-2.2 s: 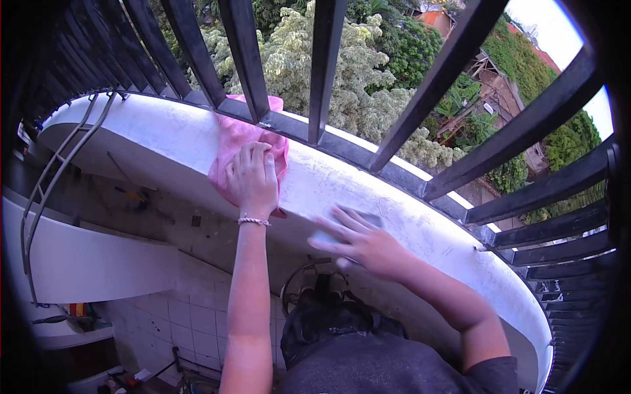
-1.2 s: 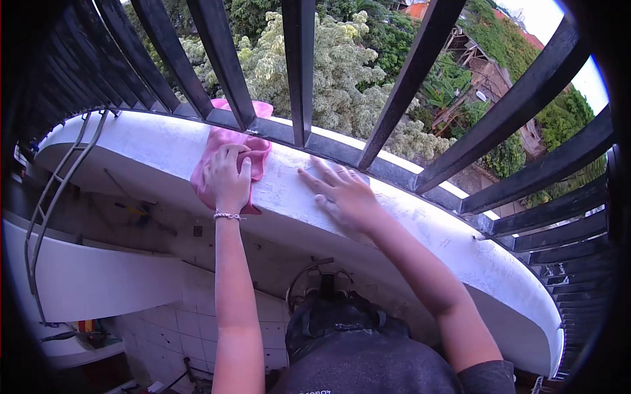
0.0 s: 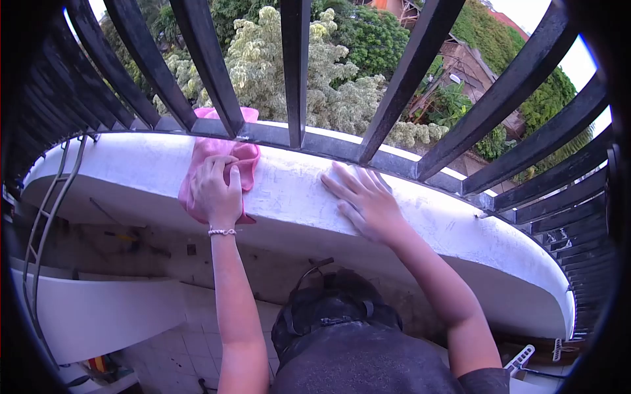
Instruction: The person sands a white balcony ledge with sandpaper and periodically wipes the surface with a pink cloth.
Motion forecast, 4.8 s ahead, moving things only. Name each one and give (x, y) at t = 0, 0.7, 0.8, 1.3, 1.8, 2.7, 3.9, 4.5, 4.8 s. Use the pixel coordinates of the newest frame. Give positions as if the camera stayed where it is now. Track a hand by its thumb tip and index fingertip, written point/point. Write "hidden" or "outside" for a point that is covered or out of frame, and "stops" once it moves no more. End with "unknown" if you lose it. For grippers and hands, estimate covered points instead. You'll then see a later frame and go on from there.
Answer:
pink cloth: (221, 154) (219, 153) (221, 155) (226, 155) (229, 154) (228, 155) (219, 158) (248, 168) (279, 179)
gray sandpaper piece: (357, 184) (329, 180) (349, 192) (384, 197) (421, 210) (453, 231) (446, 210) (439, 237) (439, 237)
left hand: (235, 168)/(234, 163) (234, 169)/(232, 165) (235, 169)/(233, 165) (235, 172)/(233, 165) (234, 171)/(232, 165) (232, 172)/(229, 166) (234, 173)/(227, 149) (294, 171)/(288, 165) (326, 191)/(316, 162)
right hand: (339, 204)/(325, 175) (301, 197)/(297, 165) (314, 218)/(307, 184) (349, 214)/(345, 180) (390, 219)/(392, 192) (424, 241)/(425, 212) (425, 212)/(426, 191) (413, 238)/(423, 213) (413, 242)/(423, 217)

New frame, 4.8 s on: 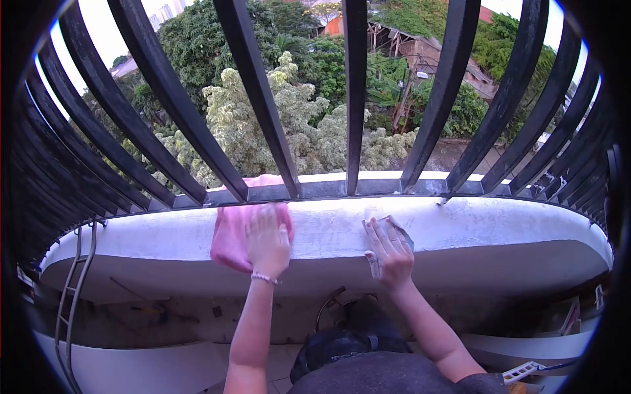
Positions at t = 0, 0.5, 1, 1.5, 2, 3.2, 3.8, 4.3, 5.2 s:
pink cloth: (243, 229) (260, 225) (265, 223) (219, 226) (174, 240) (167, 234) stops
gray sandpaper piece: (390, 237) (389, 236) (387, 236) (417, 224) (318, 213) (236, 222) (248, 232) (259, 234) (338, 225)
left hand: (283, 228)/(269, 207) (312, 190)/(291, 183) (315, 203)/(293, 192) (241, 229)/(221, 216) (193, 239)/(179, 232) (190, 239)/(178, 227) (190, 241)/(178, 231) (185, 245)/(182, 227) (183, 245)/(179, 229)
right hand: (364, 250)/(368, 224) (366, 248)/(369, 222) (364, 251)/(369, 224) (394, 242)/(396, 210) (307, 222)/(297, 205) (228, 238)/(213, 223) (236, 258)/(219, 247) (251, 267)/(232, 257) (329, 253)/(308, 239)

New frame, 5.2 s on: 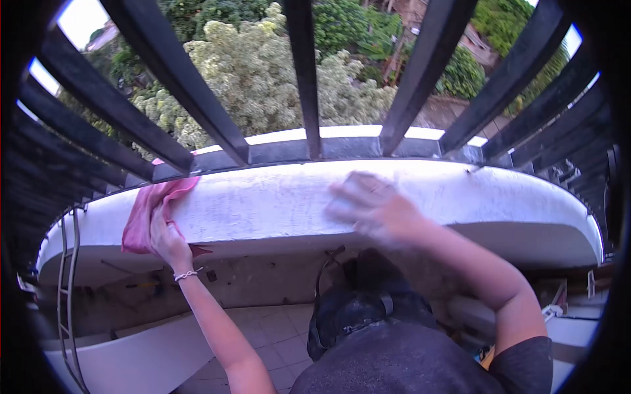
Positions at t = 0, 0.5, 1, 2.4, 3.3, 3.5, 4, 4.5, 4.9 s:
pink cloth: (151, 209) (157, 210) (177, 210) (185, 212) stops
gray sandpaper piece: (365, 191) (436, 193) (483, 205) (478, 211) (546, 264) (528, 260) (524, 235) (516, 204) (517, 206)
left hand: (170, 223)/(163, 204) (189, 223)/(179, 205) (230, 214)/(221, 196) (433, 216)/(435, 178) (487, 233)/(508, 210) (489, 226)/(511, 211) (465, 233)/(491, 209) (475, 242)/(494, 206) (481, 247)/(492, 216)
right hand: (354, 226)/(328, 208) (420, 215)/(409, 188) (461, 219)/(461, 193) (465, 228)/(468, 201) (541, 265)/(555, 255) (521, 264)/(534, 244) (516, 241)/(512, 228) (511, 219)/(499, 212) (512, 221)/(501, 216)

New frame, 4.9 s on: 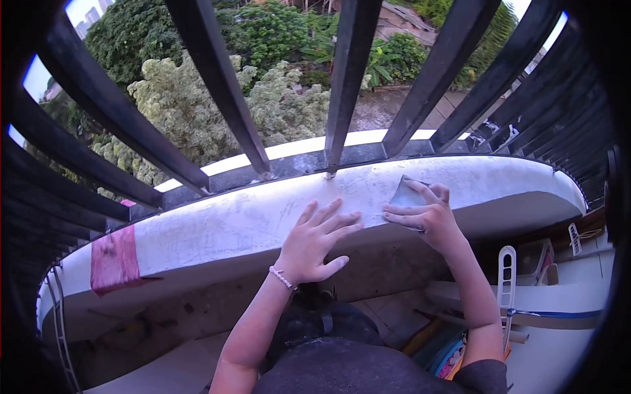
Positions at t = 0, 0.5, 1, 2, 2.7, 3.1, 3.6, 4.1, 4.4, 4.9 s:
gray sandpaper piece: (408, 200) (398, 236) (406, 260) (388, 266) (388, 239) (410, 231) (360, 242) (391, 227) (387, 228) (400, 226)
left hand: (347, 262)/(362, 223) (351, 254)/(365, 224) (399, 269)/(401, 242) (369, 285)/(386, 254) (322, 282)/(339, 268) (333, 284)/(347, 272) (329, 287)/(345, 276) (325, 285)/(343, 272) (326, 286)/(351, 268) (327, 286)/(352, 267)
right hand: (406, 219)/(384, 217) (387, 256)/(384, 228) (388, 287)/(406, 248) (387, 289)/(389, 252) (382, 247)/(379, 221) (403, 236)/(401, 215) (358, 248)/(347, 230) (391, 239)/(380, 217) (370, 240)/(368, 215) (386, 230)/(386, 212)

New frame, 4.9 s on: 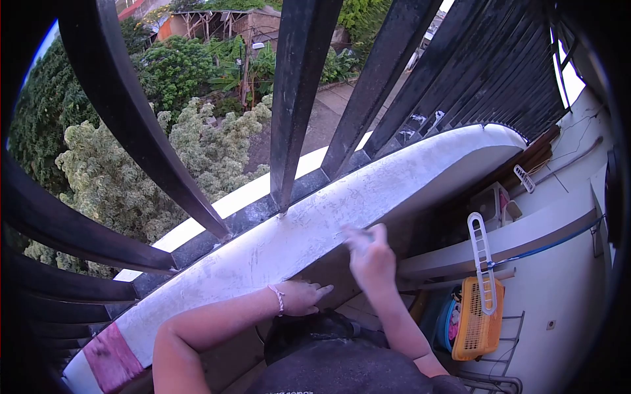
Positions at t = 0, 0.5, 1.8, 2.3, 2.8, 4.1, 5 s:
gray sandpaper piece: (361, 236) (347, 250) (331, 248) (354, 236) (365, 225) (353, 229) (344, 246)
left hand: (315, 310)/(330, 285) (316, 310)/(327, 288) (306, 251)/(308, 244) (293, 240)/(325, 218) (294, 235)/(321, 225) (299, 237)/(315, 232) (297, 236)/(315, 230)
right hand: (350, 245)/(344, 229) (338, 256)/(334, 241) (328, 258)/(321, 241) (350, 246)/(344, 232) (357, 238)/(351, 224) (344, 237)/(341, 225) (334, 257)/(331, 241)

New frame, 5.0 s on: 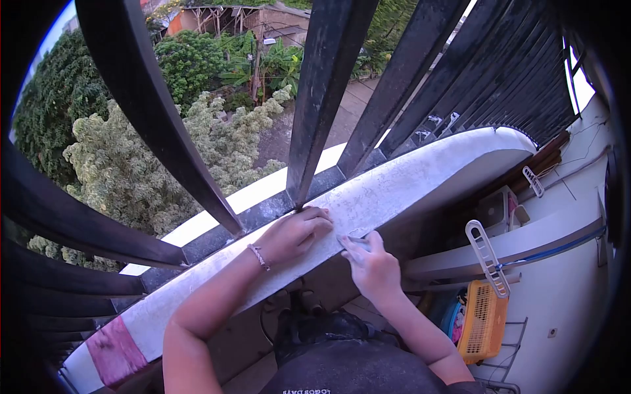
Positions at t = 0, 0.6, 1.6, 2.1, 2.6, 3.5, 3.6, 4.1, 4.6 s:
gray sandpaper piece: (357, 245) (374, 228) (370, 238) (383, 228) (357, 245) (365, 244) (365, 244) (360, 237) (355, 231)
left hand: (311, 233)/(329, 228) (309, 233)/(331, 229) (312, 231)/(331, 229) (306, 231)/(335, 227) (307, 234)/(336, 211) (324, 242)/(335, 218) (325, 244)/(334, 218) (326, 243)/(334, 219) (318, 240)/(337, 220)
right hand: (347, 256)/(344, 240) (366, 235)/(362, 223) (360, 244)/(358, 229) (374, 235)/(378, 222) (350, 250)/(352, 235) (358, 252)/(357, 240) (357, 254)/(356, 241) (357, 251)/(355, 235) (354, 246)/(352, 228)

